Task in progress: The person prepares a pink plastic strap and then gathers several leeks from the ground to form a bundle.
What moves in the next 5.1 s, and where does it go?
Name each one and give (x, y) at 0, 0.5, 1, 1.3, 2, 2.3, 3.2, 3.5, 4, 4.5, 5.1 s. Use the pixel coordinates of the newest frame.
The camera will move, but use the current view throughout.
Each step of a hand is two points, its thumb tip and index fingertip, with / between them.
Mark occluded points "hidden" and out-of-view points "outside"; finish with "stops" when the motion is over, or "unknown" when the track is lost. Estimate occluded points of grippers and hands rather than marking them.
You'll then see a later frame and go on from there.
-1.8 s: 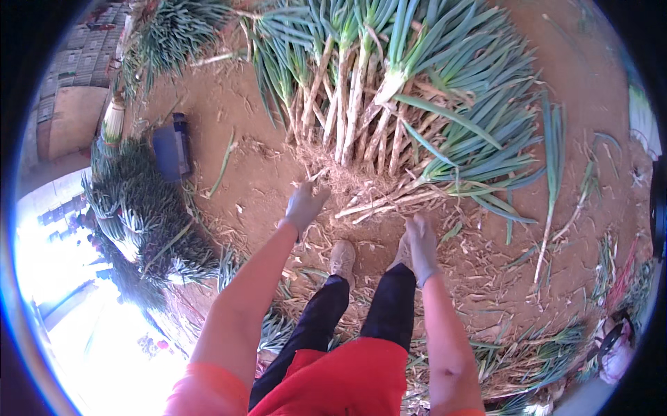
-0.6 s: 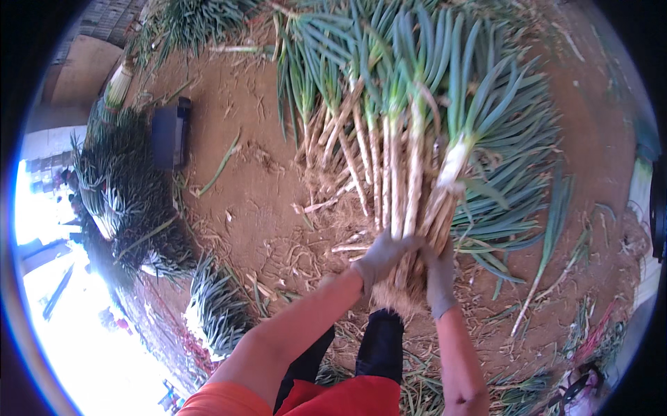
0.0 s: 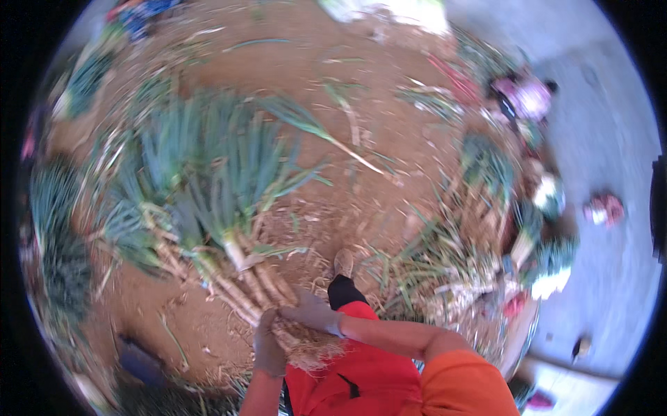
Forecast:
bunch of leeks: (229, 255) (382, 231) (478, 194) (478, 194) (478, 194) (478, 194) hidden hidden hidden hidden hidden
bunch of leeks: (159, 235) (159, 235) (159, 235) (159, 235) (159, 235) (159, 235) (159, 235) (159, 235) (169, 235) (176, 230) (180, 216)
left hand: (274, 314)/(284, 308) (473, 281)/(466, 278) (488, 258)/(480, 252) (359, 310)/(353, 313) (228, 309)/(230, 309) (195, 278)/(194, 281) (184, 265)/(182, 267) (172, 256)/(174, 265) (170, 245)/(180, 250) (171, 244)/(182, 244) (177, 237)/(185, 240)
right hand: (283, 309)/(292, 286) (466, 282)/(460, 267) (504, 265)/(502, 266) (414, 279)/(412, 274) (269, 266)/(271, 264) (226, 241)/(231, 236) (200, 230)/(209, 226) (200, 225)/(206, 225) (187, 224)/(206, 218) (181, 234)/(191, 226) (178, 236)/(189, 225)

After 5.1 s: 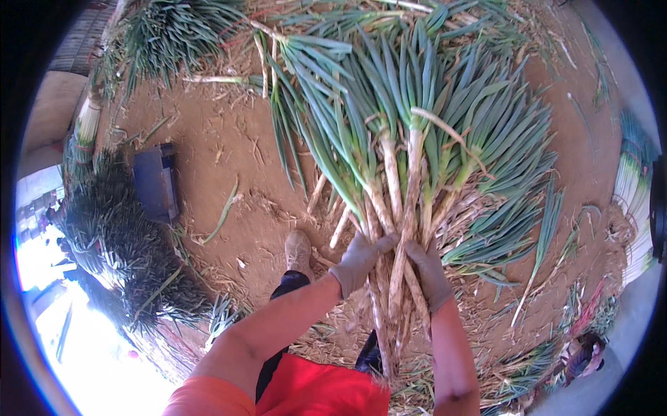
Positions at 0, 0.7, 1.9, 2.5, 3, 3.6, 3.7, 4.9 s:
bunch of leeks: (401, 177) (436, 286) (526, 400) (511, 371) (511, 371) (511, 371) (511, 371) hidden
single leek with fanned leaves: hidden hidden (467, 360) (467, 360) (443, 338) (439, 362) (439, 363) (548, 338)
single leek with white stem: hidden hidden (407, 314) (407, 314) (407, 314) (378, 293) (379, 292) (528, 332)
left hand: (400, 237)/(389, 228) (438, 393)/(445, 383) outside (408, 396)/(404, 390) (352, 292)/(330, 281) (365, 297)/(345, 288) (365, 298)/(348, 290) (397, 304)/(396, 293)
right hand: (407, 243)/(417, 225) (455, 410)/(473, 370) outside (437, 385)/(444, 378) (436, 338)/(446, 332) (432, 379)/(436, 373) (432, 382)/(435, 377) (524, 348)/(524, 348)

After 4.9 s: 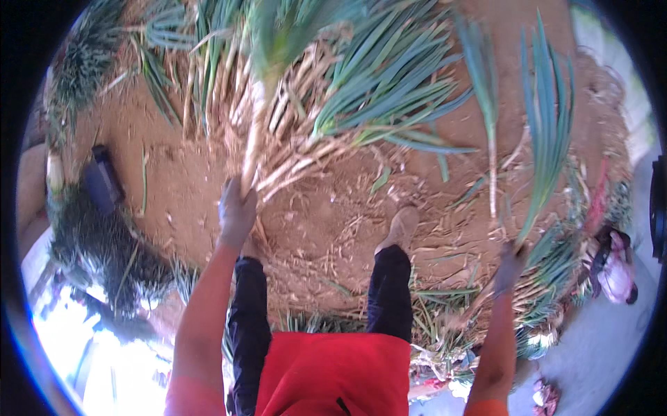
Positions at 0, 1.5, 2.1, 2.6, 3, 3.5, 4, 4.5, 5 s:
bunch of leeks: hidden (395, 156) (435, 170) (414, 128) (411, 138) (416, 179) (385, 247) (479, 290) (531, 285)
left hand: (249, 189)/(244, 176) (336, 178)/(328, 172) (413, 193)/(392, 181) (349, 127)/(331, 119) (404, 158)/(388, 158) (493, 262)/(487, 267) (480, 392)/(474, 382) outside (447, 378)/(446, 367)
right hand: (512, 242)/(513, 242) (334, 182)/(334, 174) (415, 200)/(398, 197) (379, 153)/(380, 144) (406, 166)/(398, 164) (495, 263)/(487, 249) (458, 364)/(457, 345) (501, 395)/(509, 383) (470, 368)/(469, 364)

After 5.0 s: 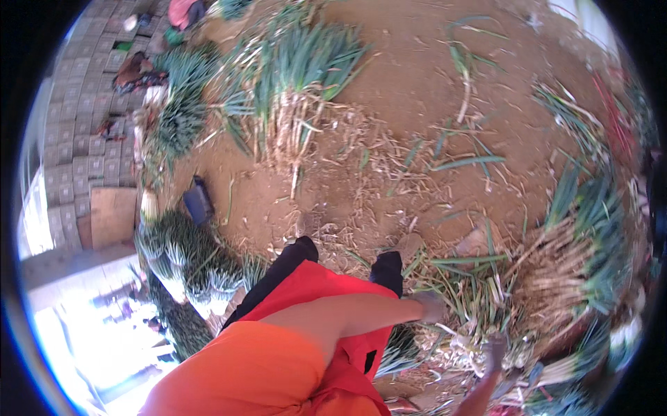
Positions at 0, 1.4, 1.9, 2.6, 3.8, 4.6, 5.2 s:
bunch of leeks with bushy roots: (304, 99) (304, 99) (304, 99) (304, 99) (317, 109) (315, 87) (318, 102)
left hand: (436, 317)/(440, 309) (278, 186)/(284, 188) (270, 177)/(274, 179) (293, 125)/(288, 131) (300, 130)/(310, 132) (301, 103)/(313, 119) (313, 129)/(309, 130)
right hand: (492, 335)/(494, 332) (314, 153)/(316, 153) (317, 161)/(320, 162) (325, 130)/(328, 134) (340, 135)/(336, 139) (334, 108)/(338, 116) (334, 129)/(333, 132)

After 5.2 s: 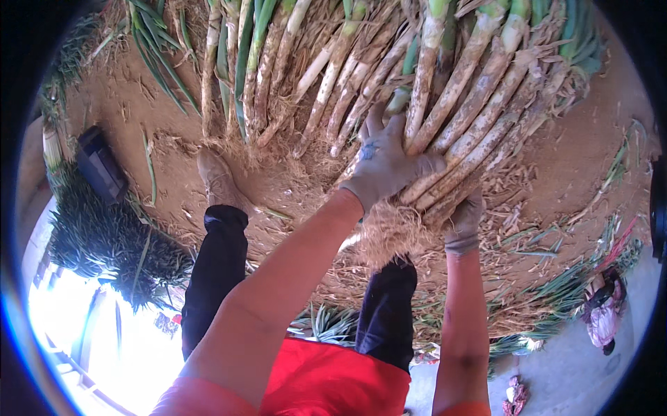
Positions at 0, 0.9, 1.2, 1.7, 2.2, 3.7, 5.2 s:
bunch of leeks with bushy roots: (495, 88) (474, 97) (474, 97) (476, 98) (477, 100) (569, 229) (605, 293)
left hand: (445, 165)/(398, 113) (426, 140)/(371, 86) (422, 137)/(368, 76) (419, 133)/(382, 96) (401, 128)/(397, 105) (481, 295)/(477, 276) (543, 331)/(532, 317)
right hand: (481, 183)/(458, 161) (472, 179)/(454, 161) (474, 176)/(452, 158) (472, 174)/(446, 154) (472, 179)/(448, 153) (505, 306)/(490, 276) (551, 322)/(531, 288)

